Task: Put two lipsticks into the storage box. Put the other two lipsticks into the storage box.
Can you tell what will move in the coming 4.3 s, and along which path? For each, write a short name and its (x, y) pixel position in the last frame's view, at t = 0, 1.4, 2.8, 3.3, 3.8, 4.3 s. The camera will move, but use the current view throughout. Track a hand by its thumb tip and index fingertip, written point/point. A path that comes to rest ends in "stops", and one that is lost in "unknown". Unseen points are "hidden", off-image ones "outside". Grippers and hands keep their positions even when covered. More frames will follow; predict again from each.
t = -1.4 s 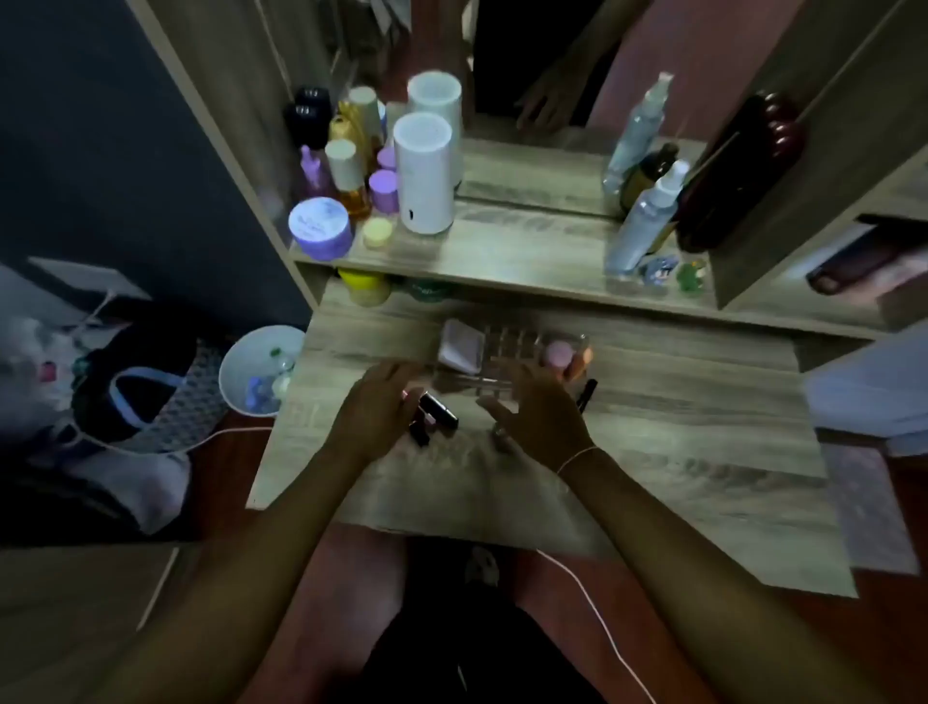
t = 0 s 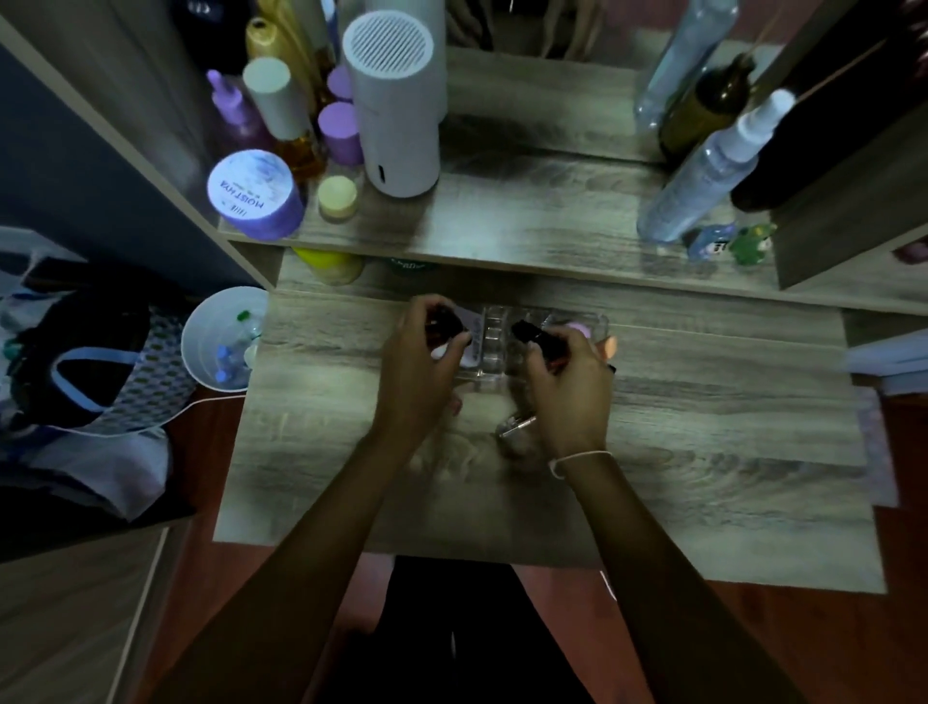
black lipstick: (444, 325) (495, 314) stops
black lipstick: (536, 337) (526, 315) stops
pink lipstick tube: (454, 404) (454, 404) (454, 404) (454, 404) (423, 403) (460, 383)
lip gloss with silver cap: (522, 421) (522, 421) (522, 421) (522, 421) (524, 450) (564, 381)
left hand: (466, 335)/(452, 307) (485, 329)/(489, 301) (489, 417)/(492, 367) (450, 449)/(454, 405) (422, 438)/(432, 394) (468, 393)/(460, 365)
right hand: (535, 346)/(544, 335) (526, 335)/(532, 315) (525, 386)/(532, 341) (522, 445)/(521, 405) (530, 453)/(528, 436) (546, 373)/(552, 354)

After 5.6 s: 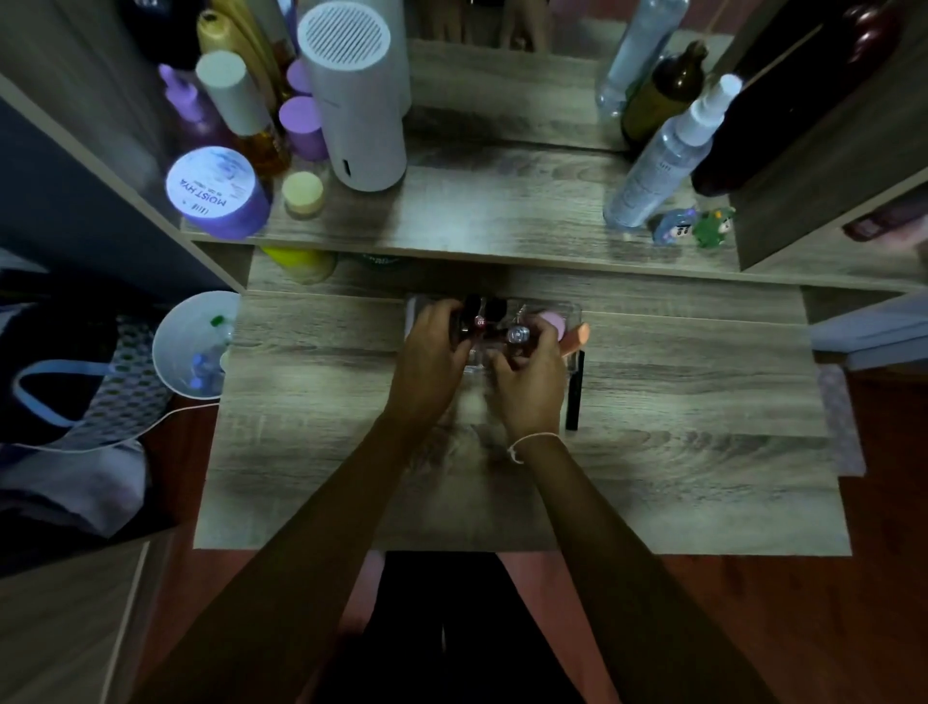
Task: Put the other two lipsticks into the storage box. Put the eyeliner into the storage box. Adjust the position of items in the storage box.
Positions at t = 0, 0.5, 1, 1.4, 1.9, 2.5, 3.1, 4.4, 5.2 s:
lip gloss with silver cap: (512, 337) (515, 335) (515, 335) (515, 335) (515, 335) (515, 335) (515, 335) (514, 337) (498, 322)
black eyeliner pen: (574, 390) (577, 392) (579, 401) (522, 380) (481, 358) (478, 353) (456, 337) (458, 335) (462, 349)
left hand: (468, 341)/(460, 303) (454, 426)/(455, 407) (488, 464)/(477, 418) (454, 453)/(437, 404) (447, 450)/(430, 401) (447, 451)/(430, 401) (448, 451)/(433, 401) (462, 333)/(443, 297) (471, 362)/(464, 344)
right hand: (490, 354)/(521, 319) (560, 411)/(582, 399) (565, 419)/(578, 426) (498, 402)/(512, 406) (467, 364)/(475, 358) (476, 360)/(490, 341) (493, 389)/(493, 381) (503, 352)/(518, 326) (500, 343)/(504, 323)

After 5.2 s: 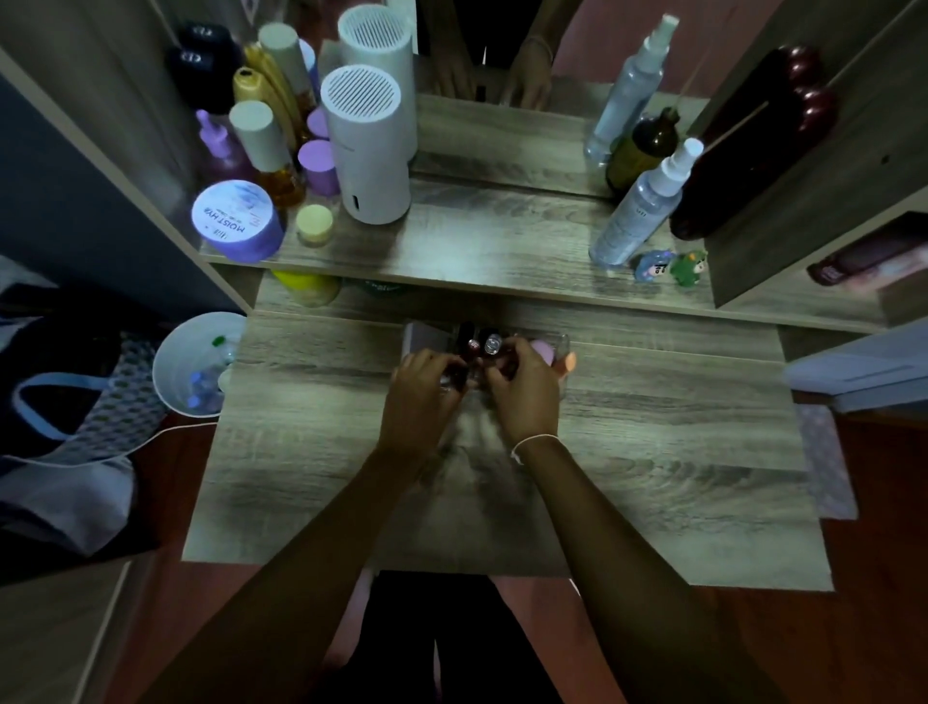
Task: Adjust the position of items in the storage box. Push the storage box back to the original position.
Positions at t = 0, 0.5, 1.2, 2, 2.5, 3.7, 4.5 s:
black lipstick: (465, 332) (465, 332) (465, 332) (465, 332) (475, 332) (610, 355) (659, 359)
black lipstick: (487, 334) (487, 334) (487, 334) (487, 334) (495, 335) (627, 360) (676, 363)
pink lipstick tube: (471, 348) (471, 348) (471, 348) (471, 348) (474, 352) (610, 376) (664, 379)
lip gloss with silver cap: (490, 348) (489, 347) (489, 347) (489, 347) (499, 349) (634, 372) (684, 376)
black eyeliner pen: (455, 373) (460, 372) (465, 372) (471, 372) (479, 374) (610, 398) (662, 402)
clear cosmetics storage box: (483, 363) (483, 363) (483, 363) (484, 365) (492, 364) (619, 384) (667, 387)
left hand: (463, 385)/(457, 368) (460, 381)/(456, 366) (461, 389)/(451, 368) (422, 403)/(418, 361) (420, 413)/(420, 356) (548, 431)/(552, 376) (603, 412)/(594, 375)
right hand: (491, 368)/(496, 349) (516, 409)/(512, 395) (530, 442)/(536, 426) (524, 414)/(564, 374) (535, 413)/(574, 373) (658, 437)/(695, 402) (705, 425)/(741, 401)

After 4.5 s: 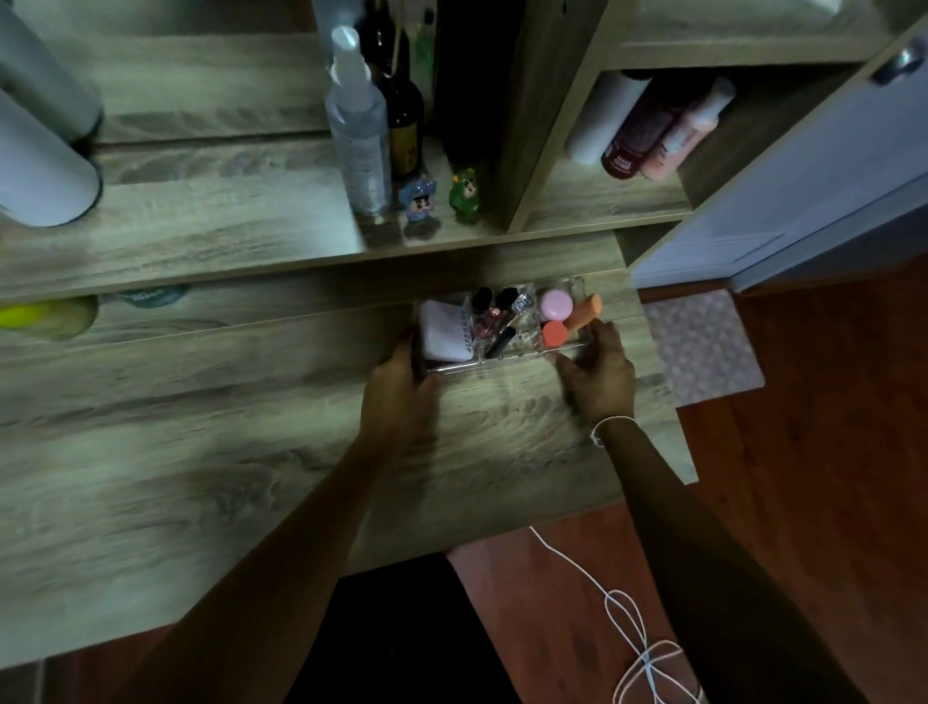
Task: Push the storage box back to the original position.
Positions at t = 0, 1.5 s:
black lipstick: (481, 299) (499, 288)
black lipstick: (506, 298) (522, 285)
pink lipstick tube: (490, 319) (506, 308)
lip gloss with silver cap: (515, 309) (533, 296)
black eyeliner pen: (500, 343) (518, 329)
clear cosmetics storage box: (505, 325) (521, 314)
right hand: (549, 355)/(583, 319) (552, 374)/(601, 343)

